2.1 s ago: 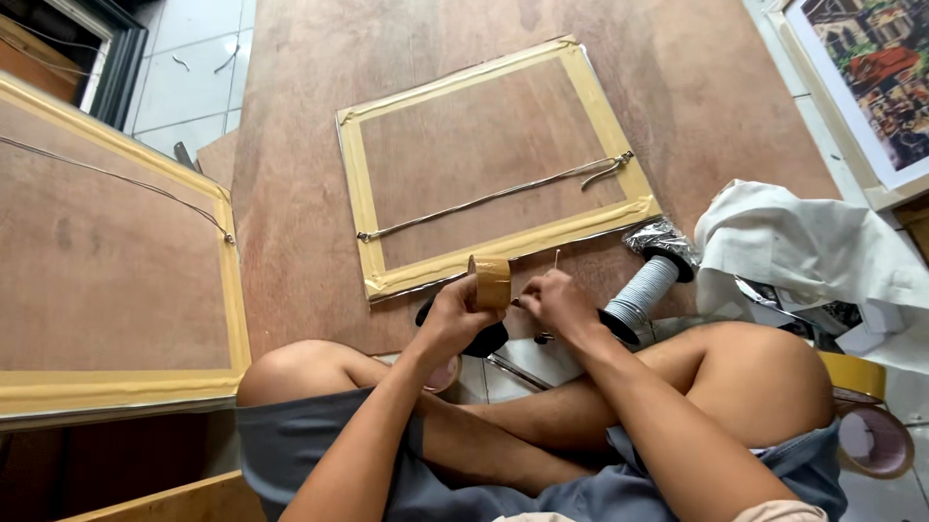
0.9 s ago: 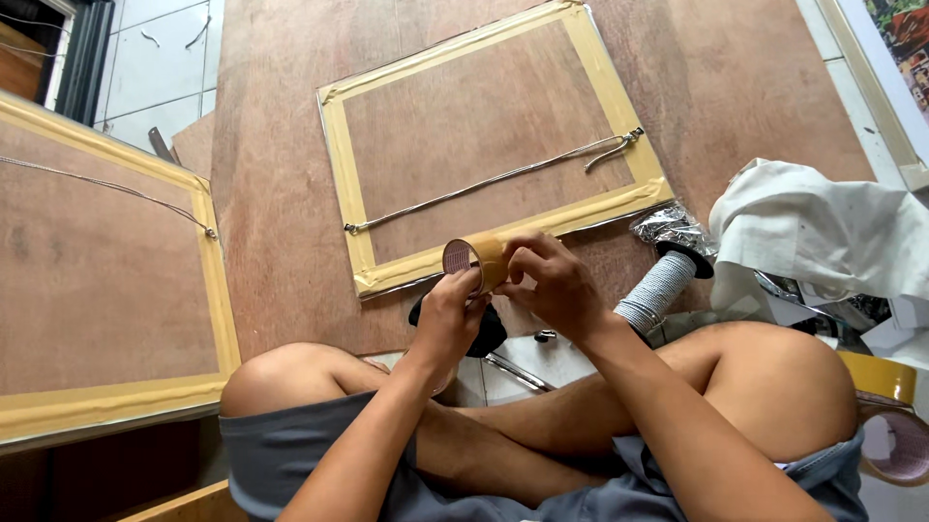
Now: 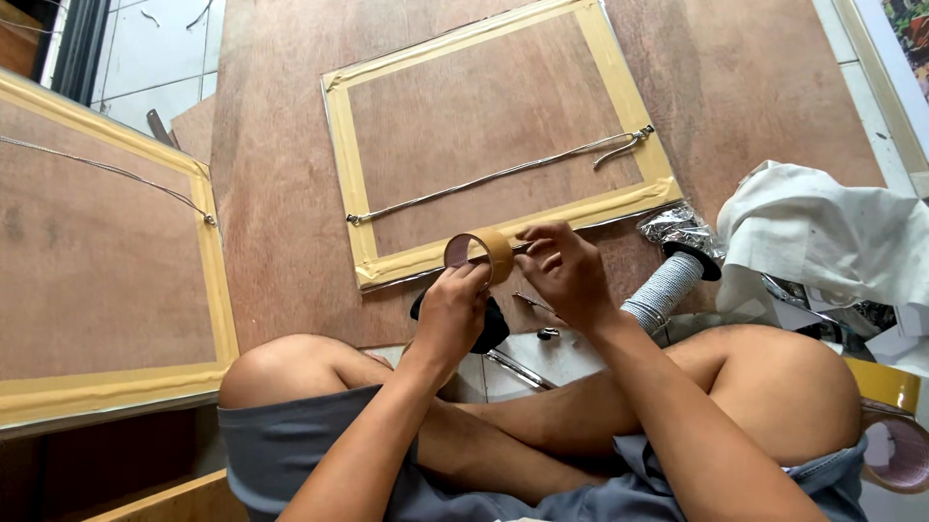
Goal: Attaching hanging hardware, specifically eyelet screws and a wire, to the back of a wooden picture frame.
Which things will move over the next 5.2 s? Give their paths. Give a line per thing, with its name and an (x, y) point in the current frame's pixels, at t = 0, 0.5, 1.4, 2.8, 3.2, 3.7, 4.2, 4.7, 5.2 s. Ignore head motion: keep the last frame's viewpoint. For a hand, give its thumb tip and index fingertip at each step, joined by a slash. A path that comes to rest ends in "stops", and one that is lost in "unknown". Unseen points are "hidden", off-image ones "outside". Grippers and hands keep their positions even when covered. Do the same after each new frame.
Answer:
brown packing tape roll: (478, 257) (486, 266) (477, 262) (476, 292) (483, 300) (488, 307) (490, 316) (491, 317) (480, 325)
red-handled cutting tool: (537, 307) (537, 307) (537, 307) (540, 332) (533, 300) (555, 332) stops
left hand: (486, 296)/(487, 286) (487, 305)/(491, 298) (493, 288)/(486, 283) (482, 268)/(471, 233) (489, 277)/(484, 237) (498, 284)/(489, 246) (504, 293)/(499, 253) (506, 297)/(502, 253) (497, 301)/(490, 255)
right hand: (517, 257)/(526, 239) (521, 259)/(527, 250) (516, 262)/(521, 249) (505, 308)/(511, 317) (519, 295)/(522, 289) (506, 263)/(504, 261) (498, 275)/(494, 270) (491, 273)/(486, 270) (523, 296)/(529, 299)

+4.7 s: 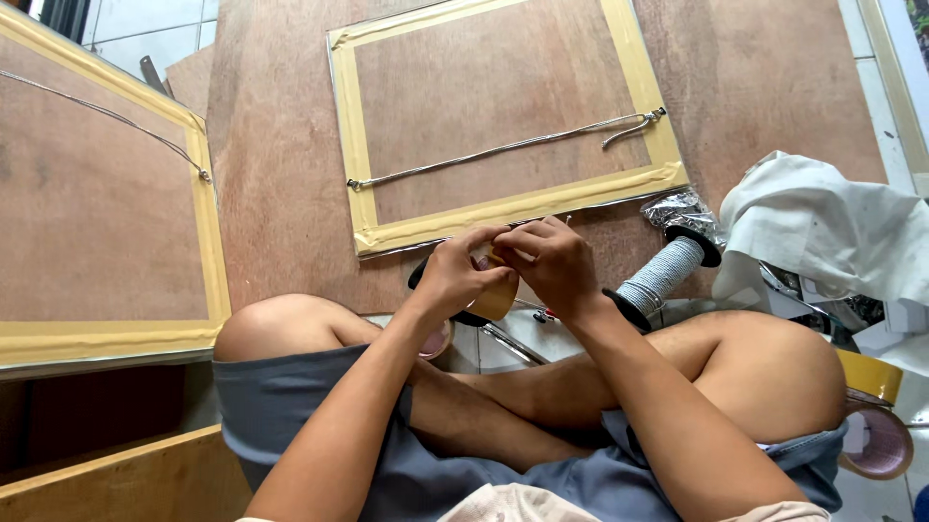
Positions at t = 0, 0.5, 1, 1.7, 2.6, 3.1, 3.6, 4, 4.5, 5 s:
brown packing tape roll: (492, 293) (480, 300) (506, 325) stops
small piece of brown tape: hidden (494, 244) (529, 227) (690, 79) (614, 113) (620, 108) (625, 105) (623, 104) (616, 110) (613, 116)
left hand: (514, 271)/(512, 226) (504, 274)/(499, 228) (527, 294)/(518, 214) (609, 153)/(609, 137) (602, 120)/(598, 118) (605, 116)/(601, 114) (609, 117)/(604, 118) (602, 130)/(594, 125) (610, 127)/(602, 120) (605, 121)/(592, 128)
right hand: (500, 246)/(495, 242) (530, 271)/(535, 275) (552, 212)/(534, 207) (698, 68)/(700, 37) (623, 101)/(611, 78) (616, 118)/(614, 68) (616, 123)/(624, 64) (618, 111)/(622, 64) (619, 117)/(626, 65) (621, 116)/(621, 110)

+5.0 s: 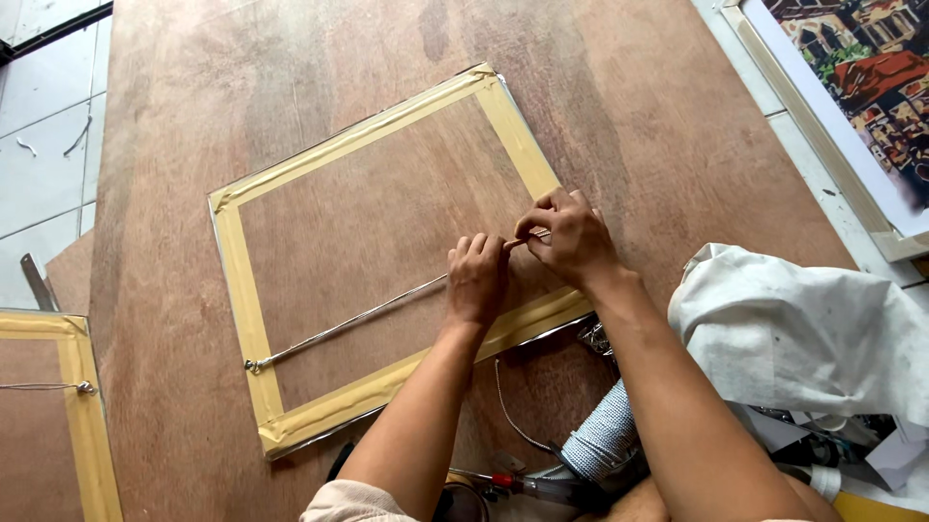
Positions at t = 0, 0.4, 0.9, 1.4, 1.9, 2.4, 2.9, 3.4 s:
small wooden picture frame with taped edges: (404, 254) (404, 254) (404, 254) (404, 254) (404, 254) (404, 254) (417, 257) (382, 247)
small piece of brown tape: (517, 242) (513, 244) (518, 242) (516, 240) (522, 248) (528, 255) (535, 262) (501, 256)
silver hanging cord: (412, 291) (415, 290) (413, 290) (410, 291) (412, 290) (417, 302) (433, 322) (376, 326)
left hand: (511, 245)/(501, 253) (511, 244)/(502, 251) (507, 241)/(501, 251) (514, 248)/(510, 247) (514, 246)/(510, 250) (497, 285)/(485, 276) (452, 376)/(456, 326) (394, 394)/(391, 345)
right hand: (527, 240)/(524, 235) (519, 257)/(528, 246) (530, 245)/(527, 240) (524, 232)/(526, 229) (525, 249)/(518, 245) (538, 251)/(533, 252) (584, 231)/(595, 213) (577, 194)/(558, 203)

